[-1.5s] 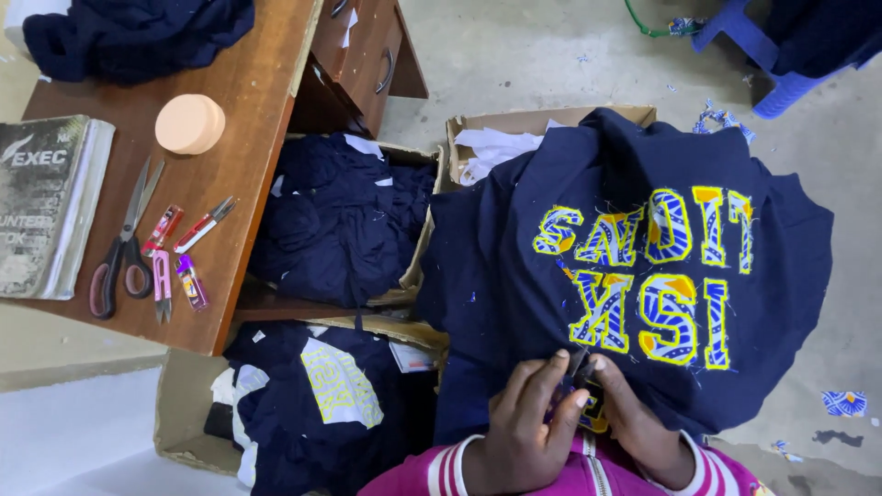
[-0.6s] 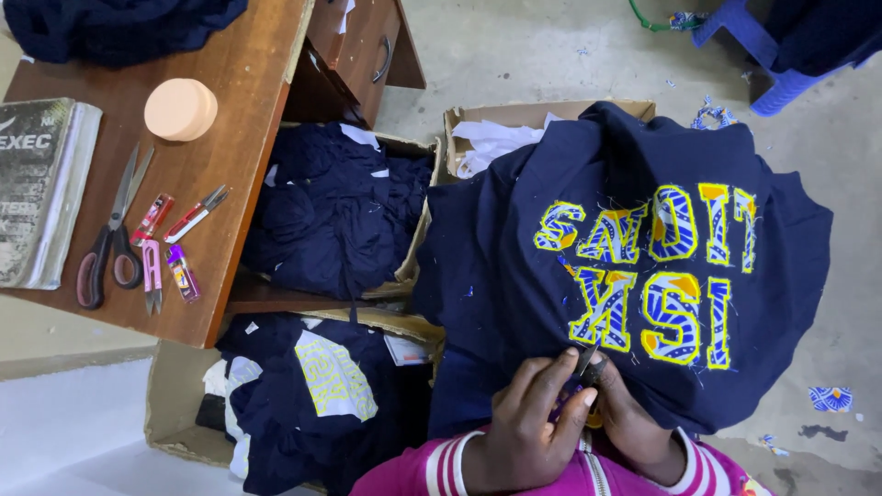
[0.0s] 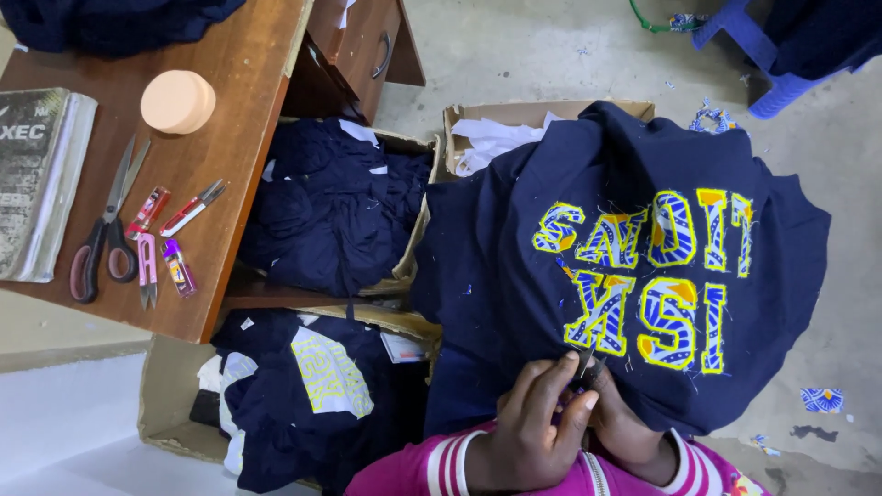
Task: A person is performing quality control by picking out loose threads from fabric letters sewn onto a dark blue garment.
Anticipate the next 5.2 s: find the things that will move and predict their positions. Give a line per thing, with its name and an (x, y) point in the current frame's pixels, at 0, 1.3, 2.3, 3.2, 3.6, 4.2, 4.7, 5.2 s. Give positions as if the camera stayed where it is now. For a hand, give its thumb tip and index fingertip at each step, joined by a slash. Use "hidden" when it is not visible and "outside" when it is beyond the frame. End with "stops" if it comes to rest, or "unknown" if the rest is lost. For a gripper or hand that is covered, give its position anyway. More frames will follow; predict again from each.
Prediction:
purple thread snips: (579, 376) (575, 374) (581, 373) (567, 367) stops
left hand: (589, 396)/(573, 359) (584, 391)/(575, 357) (591, 385)/(580, 348) (578, 386)/(561, 348) (577, 387)/(557, 350) (569, 380)/(563, 351) stops
right hand: (580, 459)/(573, 435) (582, 383)/(573, 355) (619, 398)/(633, 361) (593, 391)/(620, 365) (607, 363)/(614, 340) (588, 386)/(603, 367) (585, 387)/(602, 366) (595, 392)/(601, 372)

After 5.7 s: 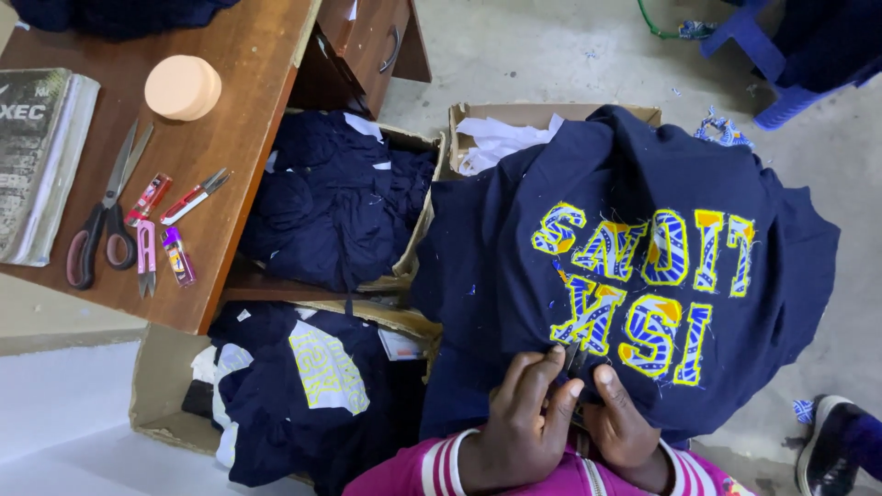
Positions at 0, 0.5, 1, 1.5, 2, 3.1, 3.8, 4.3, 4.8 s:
purple thread snips: (569, 368) (565, 368) (560, 370) (563, 366) (566, 370) (553, 354) (562, 368) (570, 369) (571, 369)
left hand: (572, 386)/(564, 353) (573, 382)/(565, 354) (565, 381)/(563, 356) (562, 378)/(564, 365) (569, 388)/(563, 359) (552, 369)/(566, 347) (566, 387)/(561, 354) (573, 389)/(565, 355) (577, 380)/(570, 353)

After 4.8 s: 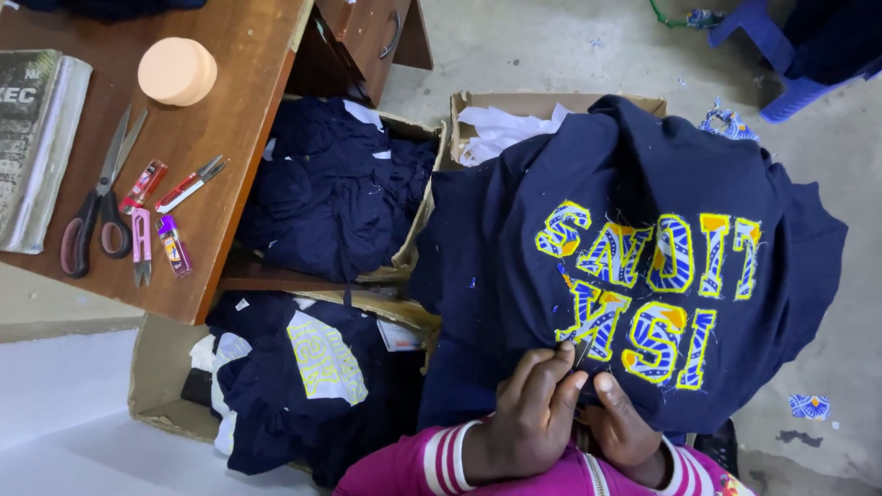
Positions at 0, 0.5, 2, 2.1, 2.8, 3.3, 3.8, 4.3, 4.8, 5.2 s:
left hand: (579, 377)/(573, 350) (580, 378)/(570, 351) (574, 374)/(567, 349) (566, 377)/(559, 347) (572, 373)/(552, 347) (568, 371)/(553, 347) (578, 372)/(558, 345) (574, 377)/(557, 344) (577, 374)/(561, 346) (577, 377)/(564, 350)
right hand: (592, 395)/(603, 381) (606, 378)/(591, 351) (604, 382)/(560, 366) (608, 383)/(615, 358) (608, 368)/(581, 339) (607, 370)/(602, 340) (616, 365)/(567, 352) (615, 373)/(586, 339) (614, 375)/(598, 334) (610, 380)/(601, 339)

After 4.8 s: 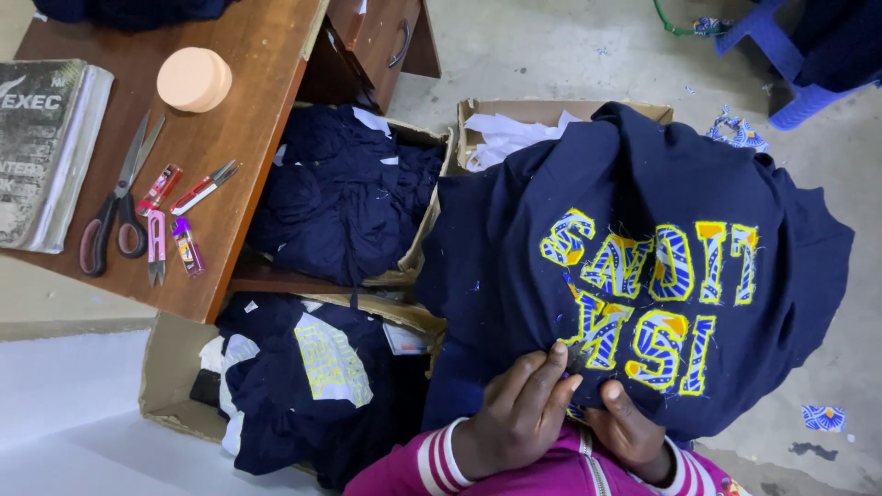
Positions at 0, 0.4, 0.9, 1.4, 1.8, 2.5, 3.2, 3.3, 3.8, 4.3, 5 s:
navy garment with ISK LIONS lettering: (648, 300) (647, 300) (650, 298) (652, 300) (652, 303) (652, 301) (655, 306) (655, 307) (655, 310) (654, 308) (667, 262)
purple thread snips: (571, 366) (570, 367) (574, 373) (568, 366) (566, 361) (568, 362) (572, 372) (572, 370) (577, 375) (576, 371) (553, 376)
left hand: (577, 376)/(561, 347) (577, 379)/(564, 352) (575, 385)/(569, 353) (566, 375)/(568, 347) (557, 374)/(568, 346) (559, 371)/(568, 345) (574, 387)/(564, 355) (574, 386)/(564, 354) (574, 391)/(566, 357) (575, 386)/(568, 359) (561, 383)/(593, 377)
right hand: (615, 380)/(601, 339) (612, 385)/(603, 344) (618, 380)/(594, 338) (625, 384)/(607, 332) (625, 382)/(614, 330) (624, 382)/(616, 328) (631, 394)/(593, 352) (631, 396)/(591, 350) (633, 395)/(600, 346) (629, 395)/(603, 343) (711, 388)/(714, 355)

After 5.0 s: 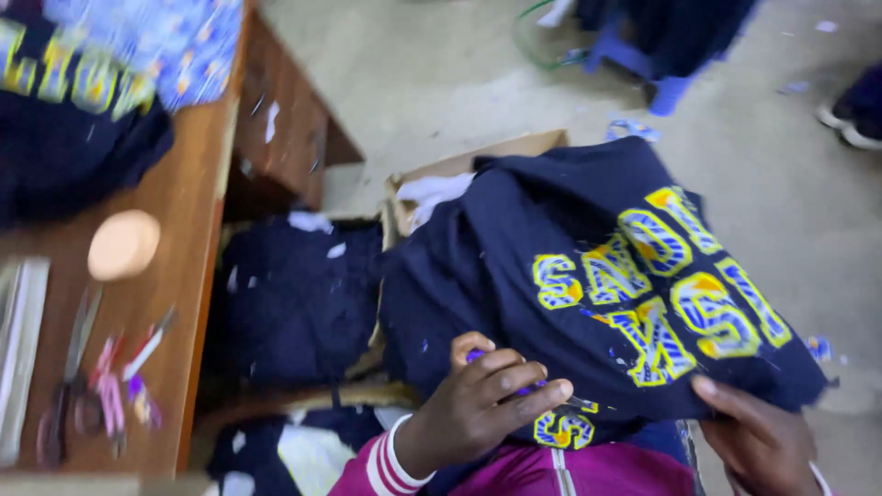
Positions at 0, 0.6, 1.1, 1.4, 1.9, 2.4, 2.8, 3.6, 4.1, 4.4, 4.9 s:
navy garment with ISK LIONS lettering: (634, 282) (748, 299) (714, 294) (748, 303) (752, 301) (736, 300) (743, 299) (726, 299) (727, 298) (716, 296) (693, 316)
purple thread snips: (531, 387) (501, 391) (624, 359) (653, 363) (667, 385) (656, 377) (656, 379) (657, 385) (656, 387) (666, 394) (674, 371)
left hand: (539, 394)/(564, 383) (494, 412)/(508, 364) (634, 371)/(668, 365) (653, 380)/(696, 376) (665, 407)/(708, 385) (668, 394)/(701, 380) (657, 395)/(702, 385) (664, 401)/(695, 398) (666, 407)/(696, 404) (677, 416)/(704, 403) (683, 390)/(701, 368)
right hand: (704, 403)/(702, 370) (717, 379)/(669, 268) (696, 356)/(692, 287) (750, 360)/(739, 300) (744, 345)/(754, 305) (721, 355)/(728, 324) (731, 344)/(742, 312) (745, 372)/(732, 318) (743, 377)/(739, 329) (734, 381)/(731, 334) (654, 441)/(652, 362)

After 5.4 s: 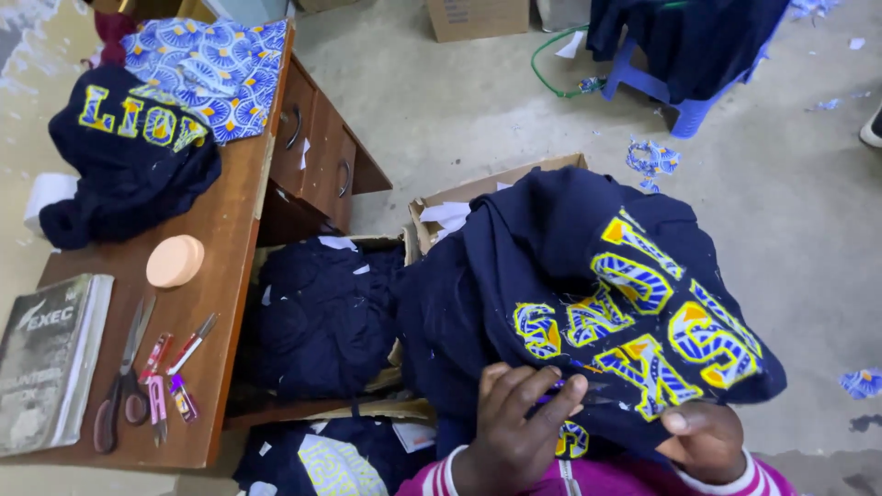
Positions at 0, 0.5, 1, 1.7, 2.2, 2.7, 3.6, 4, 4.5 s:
navy garment with ISK LIONS lettering: (620, 303) (619, 309) (619, 309) (601, 301) (591, 303) (585, 305) (582, 295) stops
purple thread snips: (568, 390) (559, 393) (509, 380) (395, 468) (445, 404) (492, 365) (511, 370) (513, 370) (516, 363)
left hand: (575, 401)/(577, 383) (562, 398)/(568, 380) (526, 366)/(529, 339) (441, 423)/(421, 392) (481, 388)/(453, 364) (522, 361)/(514, 331) (514, 381)/(499, 348) (516, 380)/(501, 355) (517, 374)/(511, 349)
right hand: (665, 413)/(610, 340) (655, 433)/(620, 373) (647, 372)/(627, 343) (604, 361)/(594, 310) (602, 350)/(592, 323) (600, 372)/(589, 334) (601, 324)/(572, 313) (605, 325)/(575, 309) (601, 324)/(566, 308)

